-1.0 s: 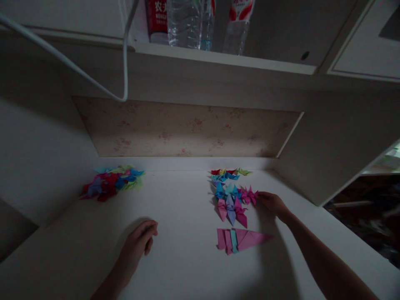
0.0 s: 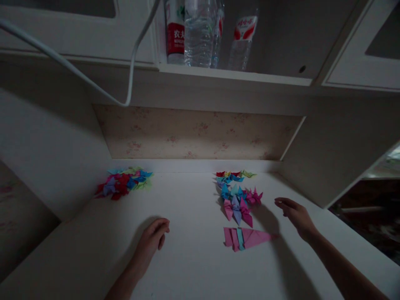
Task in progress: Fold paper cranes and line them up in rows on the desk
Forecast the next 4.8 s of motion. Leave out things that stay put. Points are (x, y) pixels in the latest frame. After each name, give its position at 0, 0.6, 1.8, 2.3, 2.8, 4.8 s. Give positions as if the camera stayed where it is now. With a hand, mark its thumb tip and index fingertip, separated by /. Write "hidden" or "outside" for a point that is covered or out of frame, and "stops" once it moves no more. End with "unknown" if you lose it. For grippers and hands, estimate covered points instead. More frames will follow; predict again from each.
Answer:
blue paper crane: (145, 174) (145, 174) (145, 174) (145, 174) (172, 172) (250, 176)
left hand: (169, 224)/(169, 223) (163, 221)/(166, 222) (137, 181)/(138, 179) (134, 182)/(139, 181) (169, 174)/(165, 171) (250, 175)/(247, 172)
right hand: (277, 202)/(274, 200) (181, 237)/(180, 242) (180, 236)/(180, 242) (181, 237)/(178, 238) (183, 239)/(178, 238) unknown

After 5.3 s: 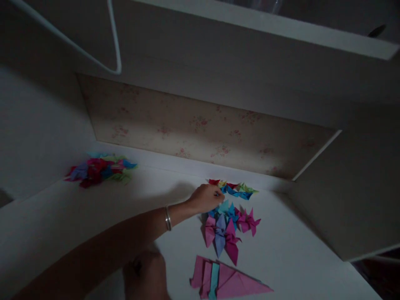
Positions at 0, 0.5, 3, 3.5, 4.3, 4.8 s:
light green paper crane: (117, 177) (117, 177) (109, 178) (143, 232) (142, 240) (145, 239)
left hand: (222, 196)/(223, 200) (132, 237)/(133, 241) (130, 241)/(131, 240) (128, 240)/(131, 241) (131, 238)/(132, 245) (133, 242)/(137, 245)
right hand: (132, 262)/(123, 268) (128, 259)/(120, 268) (109, 191)/(109, 188) (144, 244)/(142, 237) (146, 247)/(150, 235) (152, 243)/(156, 235)

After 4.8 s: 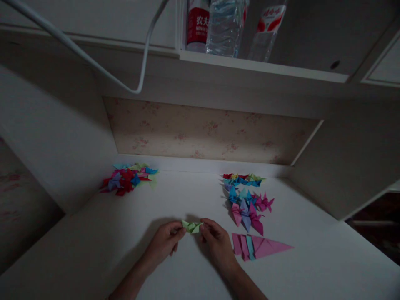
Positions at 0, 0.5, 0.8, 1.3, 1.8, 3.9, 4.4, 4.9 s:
light green paper crane: (192, 227) (191, 226) (192, 226) (192, 226) (194, 225) hidden hidden (268, 181)
left hand: (187, 228)/(187, 231) (187, 227)/(186, 231) (187, 226)/(187, 230) (187, 226)/(186, 229) (188, 227)/(187, 231) (182, 226)/(179, 236) (181, 225)/(178, 236) (184, 223)/(181, 235)

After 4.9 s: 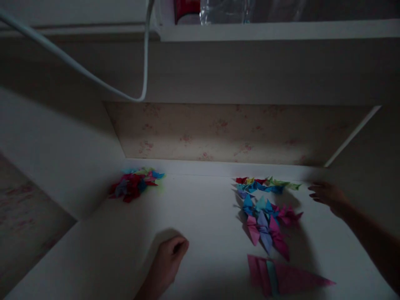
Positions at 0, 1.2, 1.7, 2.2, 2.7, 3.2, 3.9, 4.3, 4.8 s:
lavender paper crane: (122, 187) (122, 187) (143, 203) (170, 224) (209, 253) (203, 254) (203, 237) (204, 252) (206, 258)
left hand: (188, 241)/(186, 254) (150, 203)/(153, 204) unknown
right hand: (319, 181)/(311, 182) (196, 269)/(194, 276) (196, 270)/(194, 282) (196, 266)/(194, 277) (220, 249)/(202, 259) (210, 258)/(202, 253) (210, 259)/(203, 247) (222, 251)/(211, 236) (210, 258)/(201, 252)

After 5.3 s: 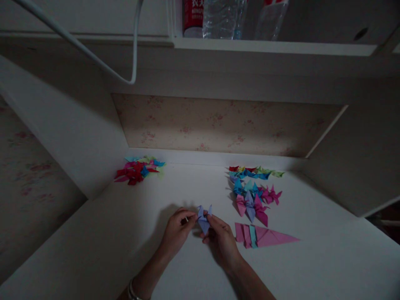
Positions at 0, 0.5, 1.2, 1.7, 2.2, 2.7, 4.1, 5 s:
lavender paper crane: (204, 219) (203, 220) (202, 219) (202, 220) (200, 222) (200, 220) (195, 214) (204, 223)
left hand: (198, 215)/(199, 219) (198, 217)/(199, 224) (196, 214)/(197, 222) (195, 212)/(198, 218) (196, 214)/(198, 219) (196, 214)/(197, 217) (190, 212)/(191, 214) (198, 216)/(198, 210)
right hand: (208, 216)/(202, 214) (208, 217)/(201, 215) (208, 217)/(203, 218) (207, 217)/(203, 217) (207, 216)/(201, 217) (207, 216)/(201, 216) (213, 215)/(207, 207) (211, 215)/(202, 216)

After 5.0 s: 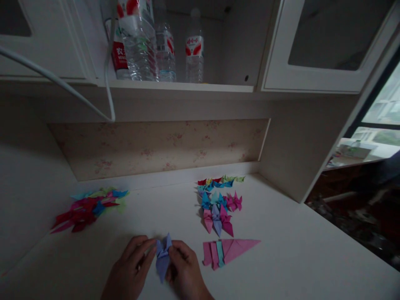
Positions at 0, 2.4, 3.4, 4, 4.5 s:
lavender paper crane: (163, 257) (235, 218) stops
left hand: (154, 250)/(157, 242) (231, 204)/(233, 209) (130, 267)/(134, 268) (139, 267)/(147, 273) (148, 267)/(156, 265)
right hand: (170, 245)/(162, 248) (165, 249)/(159, 261) (160, 247)/(158, 257) (121, 202)/(121, 198) (119, 195)/(120, 195)

